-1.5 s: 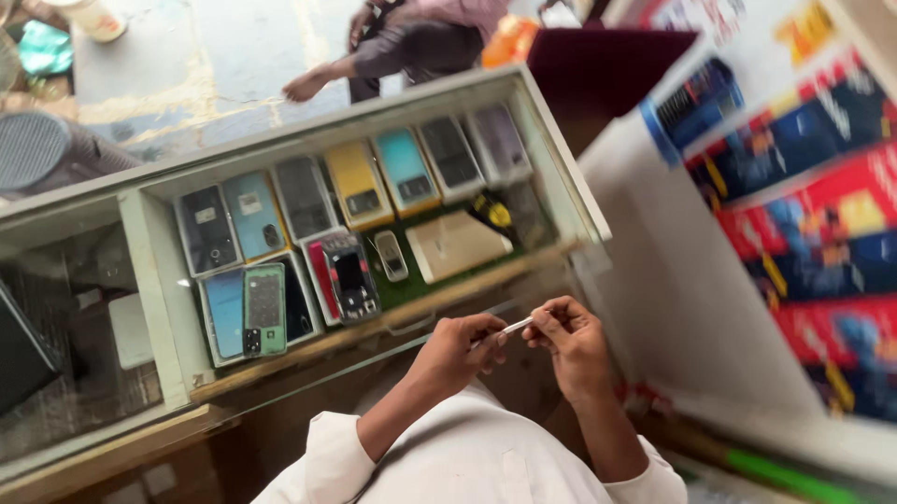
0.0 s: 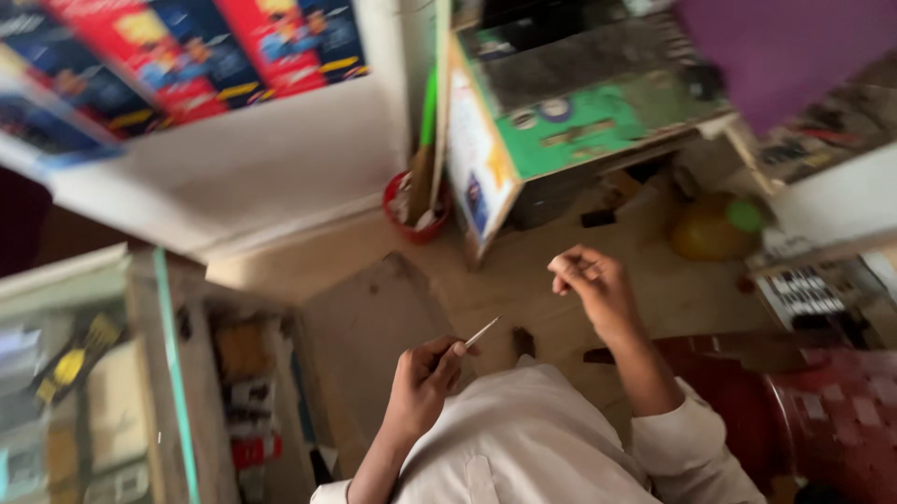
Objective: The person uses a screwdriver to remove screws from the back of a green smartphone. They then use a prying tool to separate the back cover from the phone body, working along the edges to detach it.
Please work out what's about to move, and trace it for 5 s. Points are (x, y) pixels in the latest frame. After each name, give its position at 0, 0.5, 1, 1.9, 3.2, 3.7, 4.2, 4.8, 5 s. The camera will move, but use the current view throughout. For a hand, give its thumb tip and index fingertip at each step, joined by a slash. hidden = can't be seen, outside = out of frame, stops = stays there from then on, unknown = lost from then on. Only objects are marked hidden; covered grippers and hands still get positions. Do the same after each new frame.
metal tweezers: (471, 342) (572, 260) (638, 241) (697, 178) (462, 314) (376, 425) (222, 437) (76, 453) (53, 464)
yellow-handled pry blade: hidden hidden (809, 166) hidden (516, 291) (364, 323) (195, 359) (88, 370) (81, 404)
left hand: (461, 347)/(475, 358) (566, 264)/(575, 275) (636, 247)/(638, 256) (703, 184)/(702, 194) (481, 302)/(485, 306) (385, 406)/(384, 407) (235, 441)/(238, 416) (91, 459)/(94, 433) (69, 469)/(73, 446)
right hand: (559, 263)/(555, 271) outside (823, 203)/(817, 209) (789, 160)/(805, 154) (535, 284)/(541, 271) (409, 389)/(401, 394) (210, 344)/(211, 346) (118, 361)/(102, 358) (114, 392)/(102, 385)

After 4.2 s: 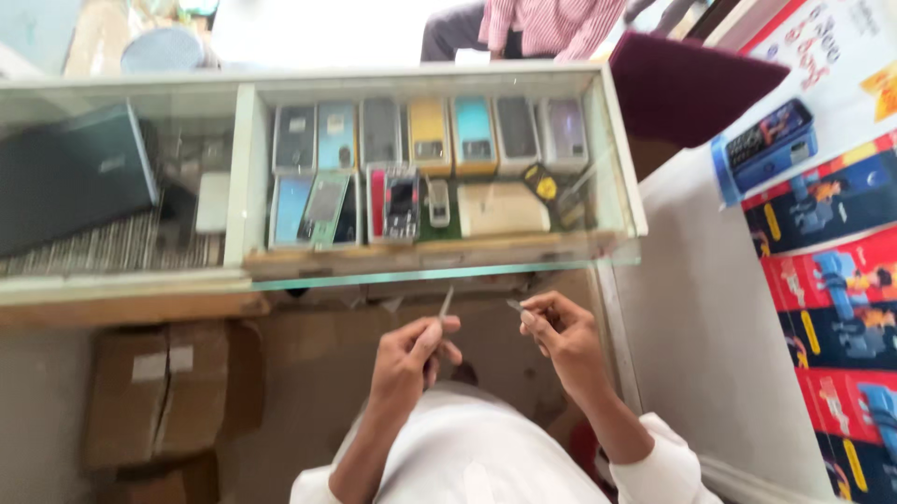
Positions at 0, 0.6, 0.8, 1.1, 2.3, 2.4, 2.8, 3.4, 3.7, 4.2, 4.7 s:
metal tweezers: (442, 315) (466, 209) (464, 194) (467, 181) (503, 173) (504, 176) (499, 181) (504, 190) (506, 192) (503, 197) (424, 231)
yellow-handled pry blade: (519, 308) (533, 230) (506, 222) (500, 210) (522, 164) (523, 167) (518, 176) (531, 187) (529, 187) (514, 194) (696, 153)
left hand: (435, 328)/(454, 329) (458, 220)/(477, 221) (456, 205)/(472, 207) (458, 190)/(475, 195) (494, 184)/(509, 194) (497, 186)/(504, 207) (495, 193)/(482, 202) (497, 200)/(484, 213) (504, 203)/(484, 214) (488, 210)/(483, 213) (421, 241)/(412, 258)
right hand: (528, 316)/(525, 313) (532, 243)/(538, 230) (506, 236)/(515, 227) (499, 223)/(505, 213) (507, 167)/(518, 155) (512, 168)/(524, 157) (507, 181)/(519, 179) (525, 185)/(528, 193) (529, 187)/(526, 195) (520, 196)/(514, 208) (694, 146)/(682, 166)

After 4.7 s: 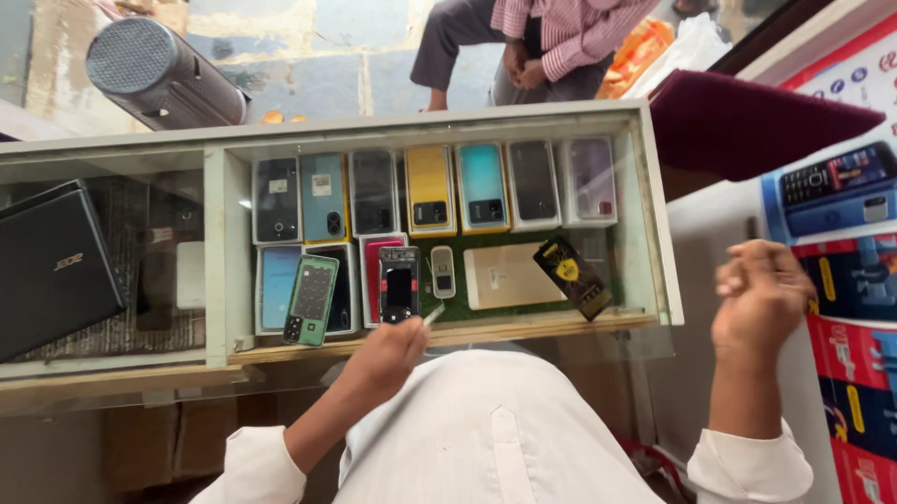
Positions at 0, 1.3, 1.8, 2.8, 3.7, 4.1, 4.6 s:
metal tweezers: (429, 318) (443, 299) (461, 307) (465, 304) (455, 288) (422, 287) (462, 298)
yellow-handled pry blade: (757, 241) (539, 294) (534, 279) (528, 292) stops
left hand: (426, 332)/(416, 349) (445, 307)/(457, 327) (463, 315)/(474, 333) (462, 308)/(472, 333) (452, 292)/(467, 308) (418, 274)/(437, 260) (370, 285)/(328, 253)
right hand: (756, 235)/(738, 258) (539, 299)/(530, 294) (523, 278)/(525, 275) unknown

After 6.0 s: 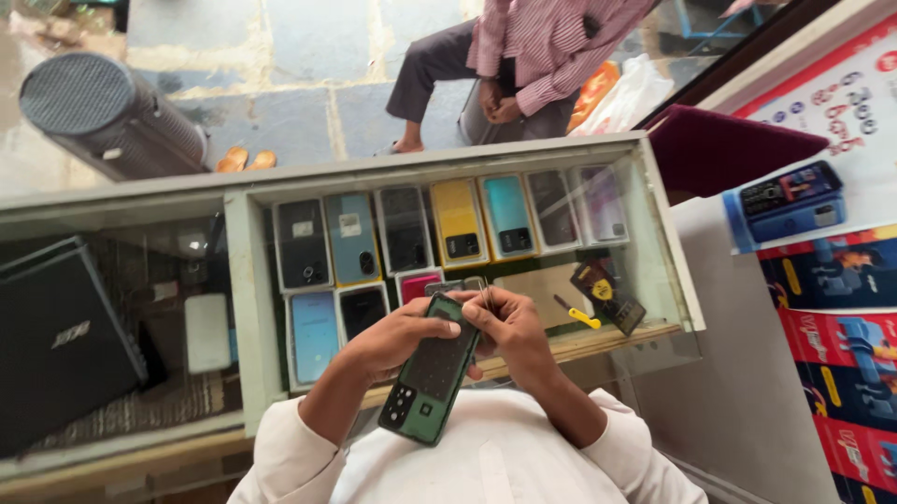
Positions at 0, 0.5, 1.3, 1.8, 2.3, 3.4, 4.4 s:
green phone back cover: (430, 370) (417, 369) (452, 360) (470, 355) (467, 355) (446, 372) (407, 303)
metal tweezers: (488, 300) (520, 312) (505, 310) (499, 295) (493, 299) (579, 336) (536, 331)
left hand: (453, 326)/(476, 299) (435, 328)/(466, 309) (462, 321)/(489, 291) (471, 319)/(486, 282) (467, 319)/(483, 282) (460, 350)/(485, 352) (451, 311)/(433, 252)
right hand: (471, 305)/(468, 315) (515, 314)/(509, 293) (515, 315)/(510, 302) (515, 309)/(508, 294) (502, 316)/(496, 299) (557, 326)/(540, 316) (494, 327)/(491, 311)

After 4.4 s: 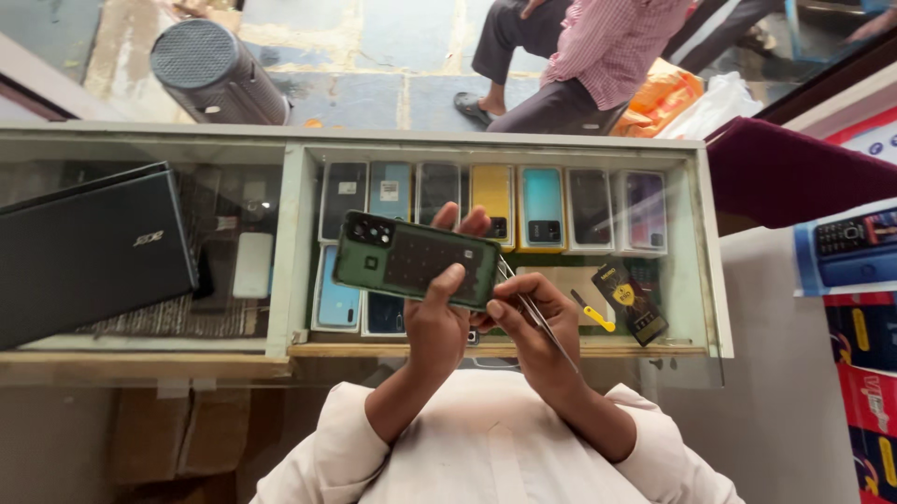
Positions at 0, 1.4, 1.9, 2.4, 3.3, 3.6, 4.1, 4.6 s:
green phone back cover: (416, 260) (347, 261) (316, 284) (316, 296) (335, 303) (340, 297) (337, 352) (362, 392)
metal tweezers: (538, 315) (449, 311) (431, 316) (432, 312) (453, 325) (454, 330) (445, 334) (455, 341)
left hand: (456, 276)/(451, 219) (345, 279)/(401, 236) (324, 308)/(370, 250) (326, 323)/(369, 259) (342, 333)/(396, 264) (348, 326)/(399, 261) (377, 361)/(382, 279) (413, 386)/(393, 301)
right hand: (498, 303)/(498, 288) (473, 318)/(458, 304) (456, 320)/(439, 314) (456, 319)/(442, 312) (478, 328)/(464, 320) (479, 331)/(463, 321) (470, 333)/(455, 328) (480, 340)/(468, 335)

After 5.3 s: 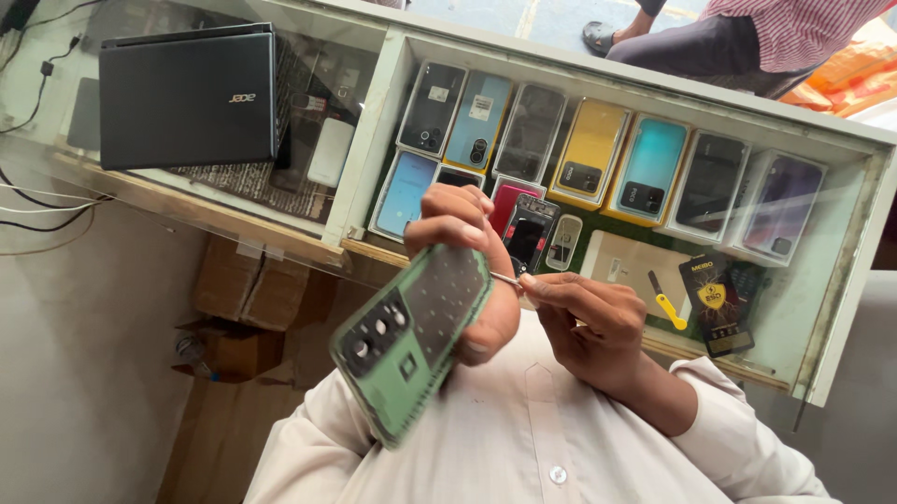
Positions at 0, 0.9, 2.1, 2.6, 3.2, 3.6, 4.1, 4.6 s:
green phone back cover: (413, 336) (394, 304) (369, 248) (402, 212) (414, 196) (416, 191) stops
metal tweezers: (510, 281) (505, 280) (490, 281) (506, 277) (514, 267) (511, 252) (513, 247) (507, 256)
left hand: (478, 333)/(469, 229) (447, 313)/(452, 215) (399, 263)/(443, 198) (411, 237)/(458, 168) (419, 206)/(473, 182) (432, 199)/(469, 180) (437, 193)/(472, 189) (432, 188)/(472, 188)
right hand: (538, 292)/(525, 280) (534, 291)/(522, 281) (521, 295)/(507, 280) (529, 292)/(518, 273) (539, 277)/(532, 262) (537, 266)/(522, 248) (535, 262)/(521, 245) (529, 268)/(515, 248)

